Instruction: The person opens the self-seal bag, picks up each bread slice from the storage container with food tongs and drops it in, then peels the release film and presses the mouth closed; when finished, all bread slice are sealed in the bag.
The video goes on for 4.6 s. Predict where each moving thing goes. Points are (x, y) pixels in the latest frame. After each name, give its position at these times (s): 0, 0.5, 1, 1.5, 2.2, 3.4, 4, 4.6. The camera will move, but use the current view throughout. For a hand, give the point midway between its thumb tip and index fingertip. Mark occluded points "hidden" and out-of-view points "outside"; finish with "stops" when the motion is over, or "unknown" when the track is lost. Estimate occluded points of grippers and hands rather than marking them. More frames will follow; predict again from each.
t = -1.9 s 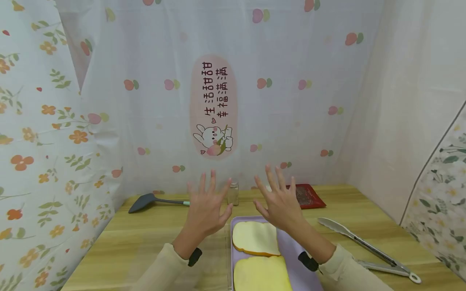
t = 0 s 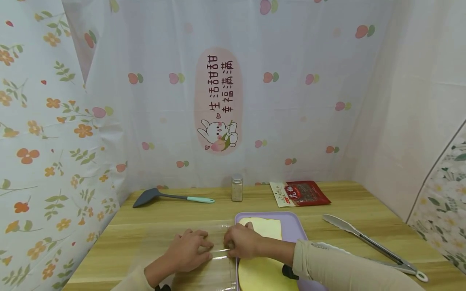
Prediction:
left hand: (216, 254) (213, 252) (211, 252) (210, 246) (208, 242) (204, 235) stops
right hand: (228, 256) (227, 257) (226, 256) (227, 257) (224, 260) (223, 257) (219, 249) (218, 249)

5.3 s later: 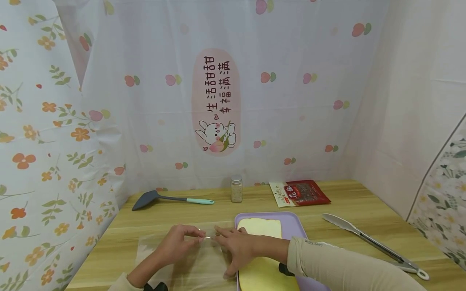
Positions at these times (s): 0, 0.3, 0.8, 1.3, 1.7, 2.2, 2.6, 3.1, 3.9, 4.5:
right hand: (218, 258) (218, 259) (217, 263) (222, 263) (221, 264) (228, 255) (252, 243) (290, 233) (342, 235) (356, 240)

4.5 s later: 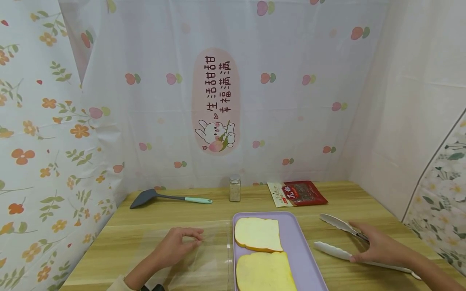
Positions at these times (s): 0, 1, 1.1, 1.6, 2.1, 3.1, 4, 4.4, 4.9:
metal food tongs with white tips: (366, 249) (363, 249) (363, 249) (351, 254) (335, 268) (324, 268) (318, 269) stops
right hand: (353, 240) (348, 242) (346, 241) (334, 249) (322, 269) (313, 275) (306, 276) stops

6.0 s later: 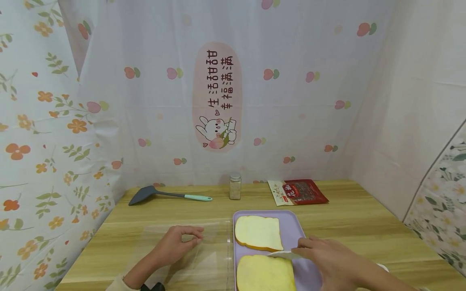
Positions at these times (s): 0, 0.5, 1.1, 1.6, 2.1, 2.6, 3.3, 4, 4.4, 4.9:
metal food tongs with white tips: (322, 267) (325, 266) (326, 271) (326, 273) (326, 267) (334, 264) (336, 261) (328, 271) (329, 272) (327, 267)
yellow bread slice: (266, 276) (268, 276) (269, 276) (269, 276) (267, 246) (275, 239) (276, 239) (276, 239) (276, 239) (274, 234)
right hand: (298, 278) (304, 276) (308, 278) (306, 282) (310, 269) (318, 261) (319, 256) (314, 268) (314, 272) (314, 265)

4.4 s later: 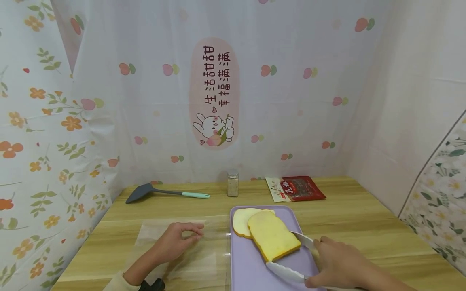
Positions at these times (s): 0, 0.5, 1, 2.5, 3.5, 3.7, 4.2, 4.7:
metal food tongs with white tips: (325, 268) (324, 263) (327, 261) (323, 256) (290, 233) (284, 230) (273, 227) (264, 228)
yellow bread slice: (273, 235) (272, 230) (268, 228) (247, 246) (230, 255) (226, 254) (218, 254) (214, 257)
right hand: (311, 268) (311, 261) (311, 257) (303, 251) (278, 237) (274, 236) (264, 232) (257, 232)

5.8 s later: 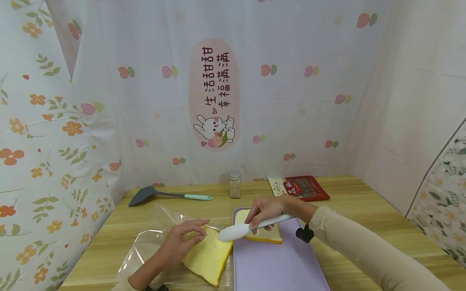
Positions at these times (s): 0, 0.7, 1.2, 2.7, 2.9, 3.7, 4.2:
metal food tongs with white tips: (258, 226) (267, 254) (270, 249) (260, 266) (261, 266) (261, 261) (263, 261)
right hand: (250, 230) (254, 254) (255, 247) (249, 269) (250, 271) (251, 274) (252, 270)

